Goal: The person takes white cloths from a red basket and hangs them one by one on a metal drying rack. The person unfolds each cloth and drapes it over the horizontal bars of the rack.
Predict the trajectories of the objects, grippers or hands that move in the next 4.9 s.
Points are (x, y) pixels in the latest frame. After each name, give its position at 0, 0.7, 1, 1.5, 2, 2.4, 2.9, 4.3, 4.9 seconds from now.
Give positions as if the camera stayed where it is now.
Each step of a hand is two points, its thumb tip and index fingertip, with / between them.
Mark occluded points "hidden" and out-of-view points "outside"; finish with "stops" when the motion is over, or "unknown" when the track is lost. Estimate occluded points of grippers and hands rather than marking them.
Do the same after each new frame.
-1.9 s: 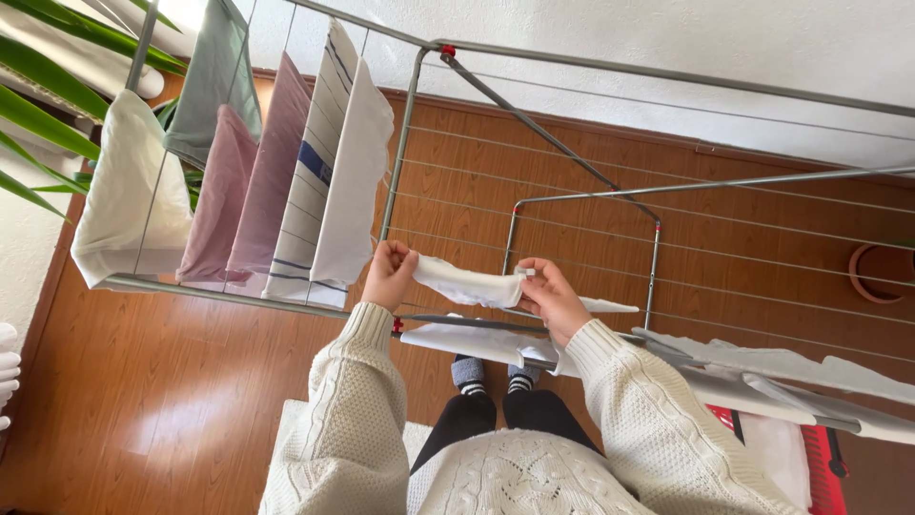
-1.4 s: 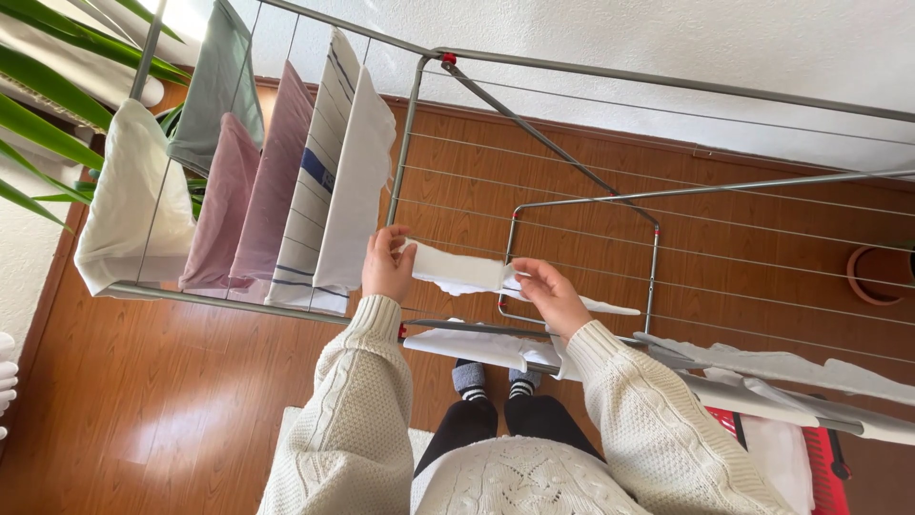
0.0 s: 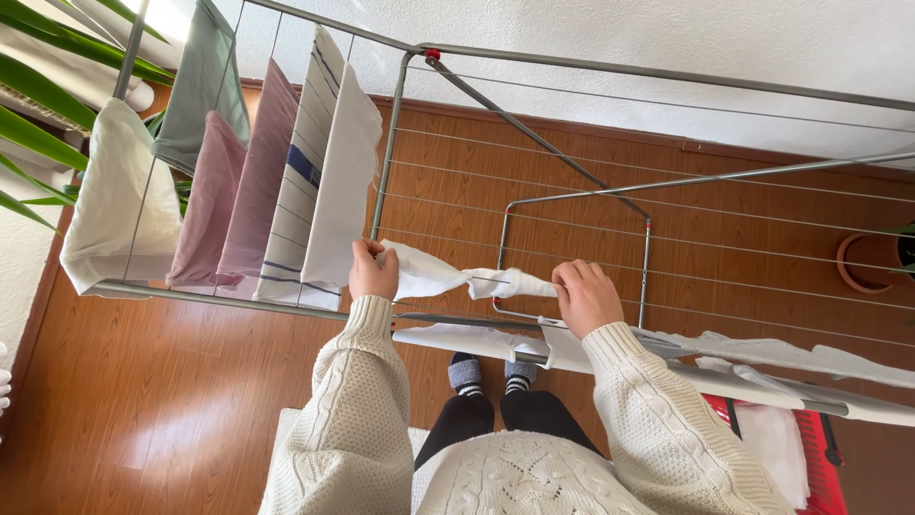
small white cloth: (535, 286) (535, 286) (535, 286) (521, 271) (548, 279) (559, 276) (554, 288) stops
left hand: (392, 254)/(378, 252) (383, 256)/(378, 254) (386, 259)/(383, 254) (469, 268)/(474, 268) (506, 282)/(506, 272) (507, 282)/(502, 278) (488, 283)/(489, 281) (379, 270)/(376, 265) (378, 266)/(373, 263)
right hand: (556, 289)/(557, 284) (526, 298)/(526, 290) (537, 296)/(536, 283) (536, 306)/(544, 307) (574, 300)/(575, 293) (581, 290)/(588, 292) (591, 311)/(591, 298) (461, 283)/(462, 282) (485, 283)/(491, 280)

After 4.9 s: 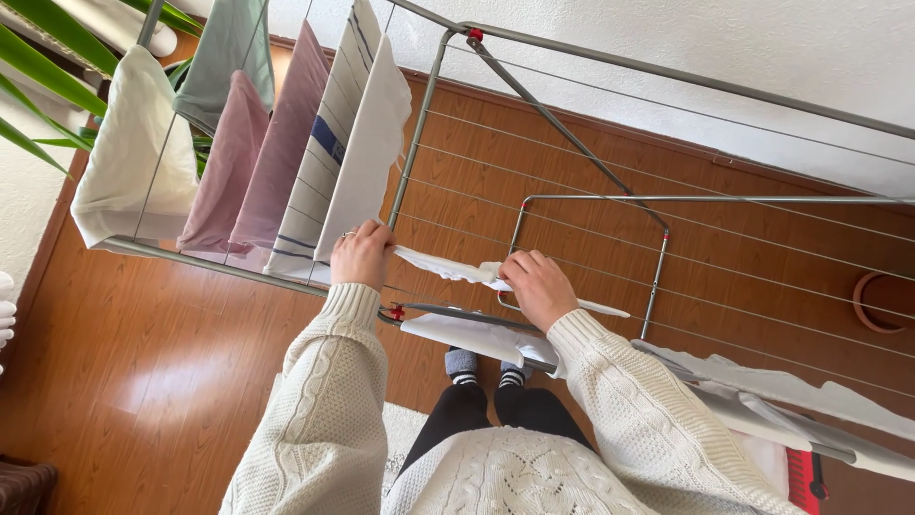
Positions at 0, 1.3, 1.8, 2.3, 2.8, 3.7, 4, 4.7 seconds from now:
small white cloth: (446, 267) (412, 246) (412, 246) (412, 246) (412, 246) (412, 246) hidden hidden
small white cloth: (583, 305) (547, 301) (549, 301) (552, 301) (565, 302) (565, 302) (565, 302) hidden
left hand: (394, 250)/(389, 247) (475, 277)/(479, 269) (474, 273)/(477, 267) (473, 273)/(479, 256) (551, 330)/(565, 330) outside outside outside
right hand: (502, 282)/(508, 280) (607, 315)/(610, 311) (619, 310)/(624, 312) (622, 315)/(629, 306) (698, 410)/(694, 404) outside outside outside

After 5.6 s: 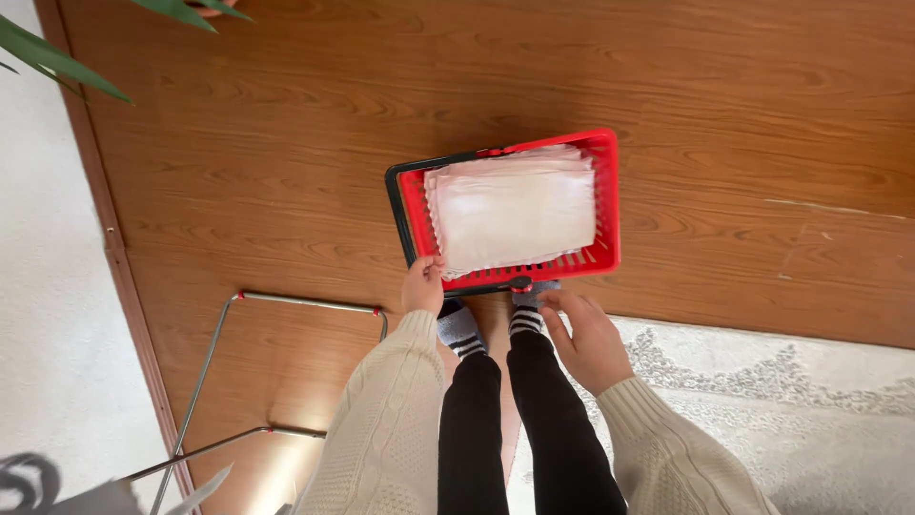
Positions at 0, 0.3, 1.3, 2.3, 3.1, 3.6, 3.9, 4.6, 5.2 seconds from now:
off-white cloth: (516, 215) (516, 215) (521, 215) (577, 359) outside outside outside outside outside
left hand: (434, 268)/(442, 261) (452, 248)/(447, 242) (486, 241)/(471, 233) (602, 508)/(606, 473) (591, 431)/(630, 491) (492, 390)/(486, 348) outside outside outside
right hand: (545, 314)/(541, 300) (543, 298)/(539, 290) (556, 315)/(550, 310) (611, 423)/(593, 411) outside outside outside outside outside

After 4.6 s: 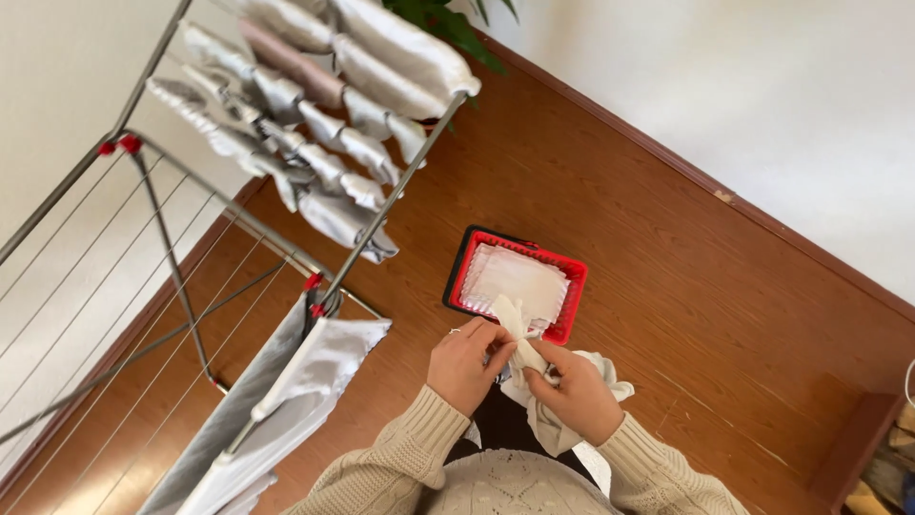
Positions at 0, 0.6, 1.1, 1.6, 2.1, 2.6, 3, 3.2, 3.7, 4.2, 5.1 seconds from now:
off-white cloth: (550, 383) (463, 494) outside outside outside (417, 503) (407, 509) (402, 504) (395, 505) (398, 501) (388, 501)
left hand: (512, 342)/(504, 346) (403, 435)/(400, 446) (411, 478)/(404, 475) (402, 485)/(396, 486) (380, 476)/(373, 481) (394, 479)/(384, 471) (385, 476)/(375, 479) (382, 478)/(373, 483) (370, 480)/(363, 485) (361, 471)/(355, 474) (360, 477)/(353, 480)
right hand: (529, 371)/(519, 360) (454, 474)/(437, 463) (432, 497)/(421, 466) (434, 501)/(416, 478) (427, 493)/(407, 470) (424, 479)/(402, 459) (398, 483)/(395, 461) (397, 472)/(395, 458) (387, 475)/(386, 463) (386, 476)/(384, 465) (382, 470)/(380, 458)

